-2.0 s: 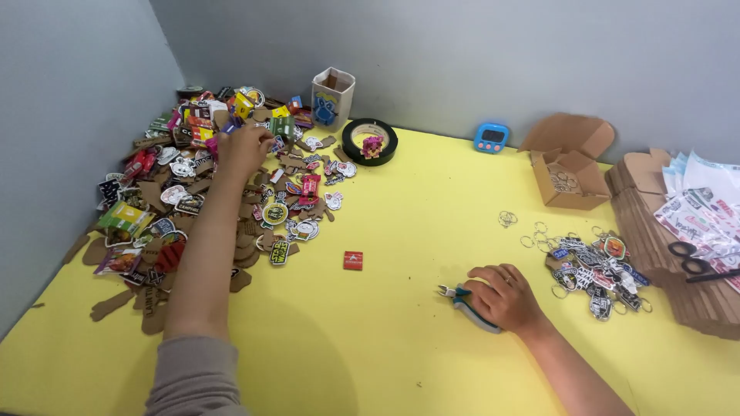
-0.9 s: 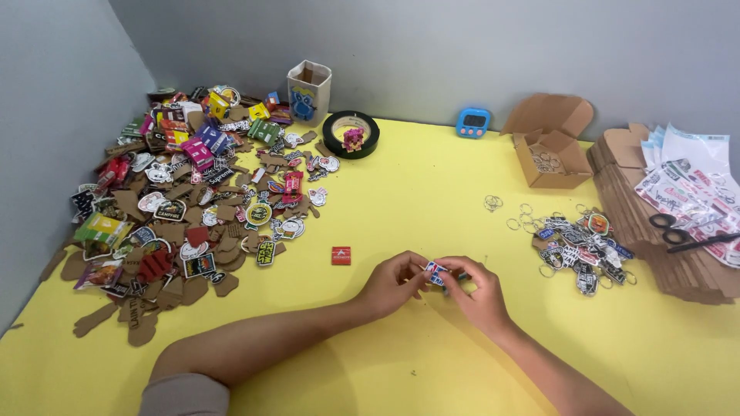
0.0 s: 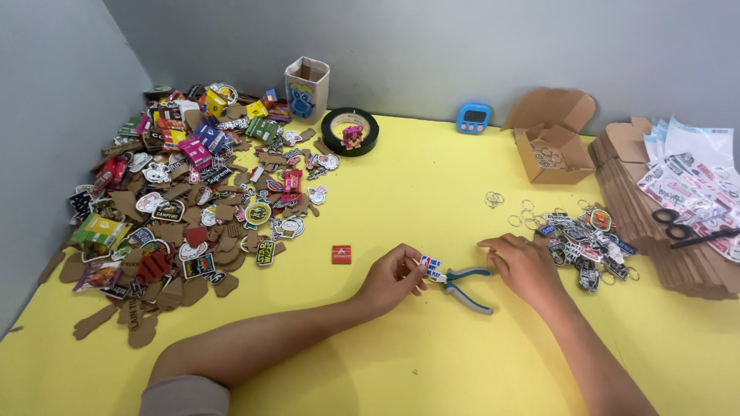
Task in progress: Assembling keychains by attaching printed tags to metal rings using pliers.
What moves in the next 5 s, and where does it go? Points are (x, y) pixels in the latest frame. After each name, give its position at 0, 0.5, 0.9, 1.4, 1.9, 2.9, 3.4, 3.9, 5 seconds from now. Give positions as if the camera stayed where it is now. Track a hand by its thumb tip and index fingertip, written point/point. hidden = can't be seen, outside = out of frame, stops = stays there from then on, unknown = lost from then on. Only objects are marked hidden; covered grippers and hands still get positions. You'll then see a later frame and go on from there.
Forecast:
left hand: (423, 270)/(422, 264) (422, 269)/(422, 262) (421, 266)/(423, 262) (421, 266)/(421, 262) (423, 268)/(419, 266) (426, 274)/(424, 274) (429, 275)/(426, 274) (428, 276)/(424, 277) (428, 278)/(421, 280)
right hand: (492, 255)/(484, 245) (494, 262)/(489, 263) (493, 263)/(495, 260) (496, 263)/(500, 260) (507, 249)/(507, 237) (445, 277)/(446, 277) (444, 279)/(451, 280) (439, 279)/(450, 285) (437, 280)/(443, 292)

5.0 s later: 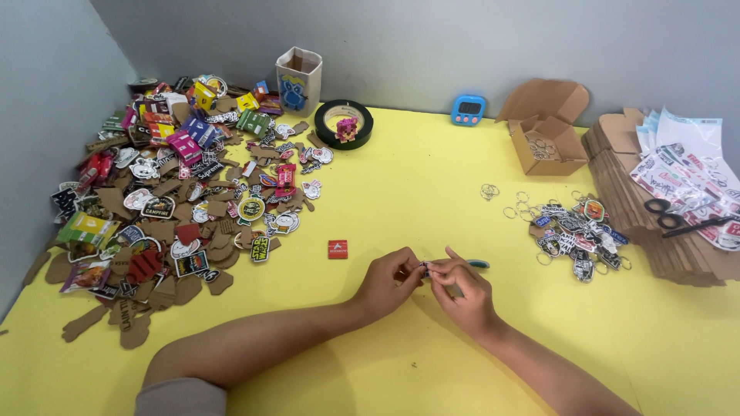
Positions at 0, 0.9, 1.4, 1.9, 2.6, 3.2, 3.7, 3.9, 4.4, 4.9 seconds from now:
right hand: (433, 274)/(440, 286) (433, 268)/(441, 251) (434, 276)/(436, 266) (434, 271)/(433, 270) (430, 272)/(434, 274) (438, 265)/(443, 266) (434, 269)/(441, 270) stops

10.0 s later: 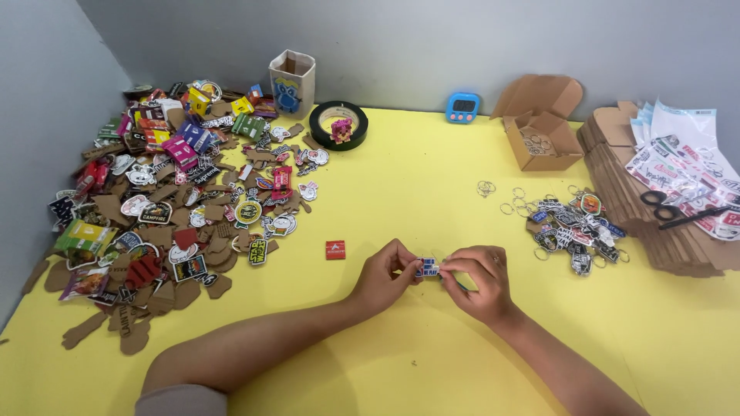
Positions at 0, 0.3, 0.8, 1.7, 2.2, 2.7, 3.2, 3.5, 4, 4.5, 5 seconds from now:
blue and white printed tag with red back: (427, 268) (425, 267) (426, 274) (426, 271) (427, 279) (425, 271) (428, 271) (429, 269) (424, 260) (424, 251) (425, 262)
left hand: (420, 264)/(414, 263) (421, 264)/(415, 263) (424, 271)/(417, 268) (426, 276)/(419, 273) (427, 278)/(420, 274) (424, 273)/(419, 267) (424, 276)/(420, 270) (423, 275)/(419, 269) (417, 262)/(411, 258) (413, 252)/(422, 248) (420, 264)/(421, 259)
right hand: (443, 269)/(444, 269) (439, 273)/(437, 275) (432, 267)/(436, 268) (426, 279)/(431, 282) (430, 275)/(435, 271) (431, 272)/(435, 275) (436, 267)/(439, 269) (428, 273)/(438, 265) (442, 270)/(443, 271) (420, 290)/(424, 287) (441, 268)/(440, 271)

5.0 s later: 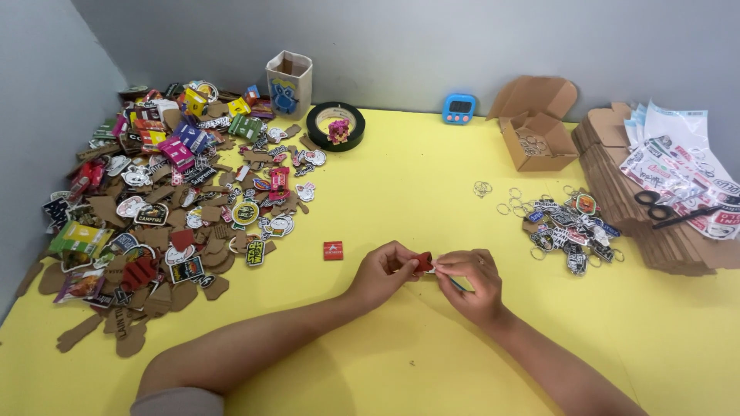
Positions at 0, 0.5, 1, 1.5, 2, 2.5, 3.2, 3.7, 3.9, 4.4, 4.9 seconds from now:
left hand: (418, 264)/(419, 259) (420, 267)/(420, 262) (420, 268)/(420, 263) (420, 271)/(418, 264) (424, 276)/(418, 272) (421, 271)/(413, 270) (419, 271)/(413, 271) (409, 258)/(408, 252) (405, 255)/(416, 250) (416, 265)/(418, 260) (413, 265)/(426, 271)
right hand: (439, 268)/(438, 271) (439, 266)/(438, 270) (439, 266)/(438, 269) (429, 269)/(427, 270) (429, 265)/(434, 267) (431, 267)/(439, 272) (434, 264)/(444, 265) (460, 242)/(462, 246) (488, 230)/(491, 230) (490, 199)/(484, 195) (489, 190)/(489, 186)

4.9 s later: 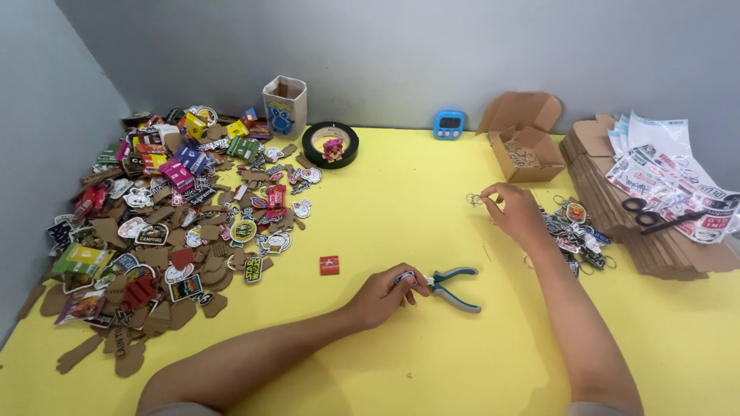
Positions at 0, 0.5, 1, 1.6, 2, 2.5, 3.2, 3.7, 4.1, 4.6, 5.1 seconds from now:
blue and white printed tag with red back: (406, 277) (404, 277) (412, 288) (415, 299) (418, 301) (420, 304) (420, 313) stops
metal key ring with chain: (476, 199) (477, 199) (478, 199) (470, 200) (465, 200) (463, 203) (435, 251) (420, 267) (415, 270) stops
left hand: (410, 277)/(422, 283) (412, 281)/(420, 276) (418, 290)/(425, 291) (418, 298)/(421, 291) (419, 301)/(420, 292) (420, 304)/(420, 296) (415, 287)/(417, 278) (419, 289)/(421, 279) (419, 288)/(413, 280) stops
right hand: (483, 201)/(482, 198) (494, 198)/(491, 192) (493, 196)/(492, 188) (473, 199)/(473, 201) (466, 200)/(465, 200) (464, 201)/(469, 198) (443, 250)/(447, 248) (429, 269)/(431, 264) stops

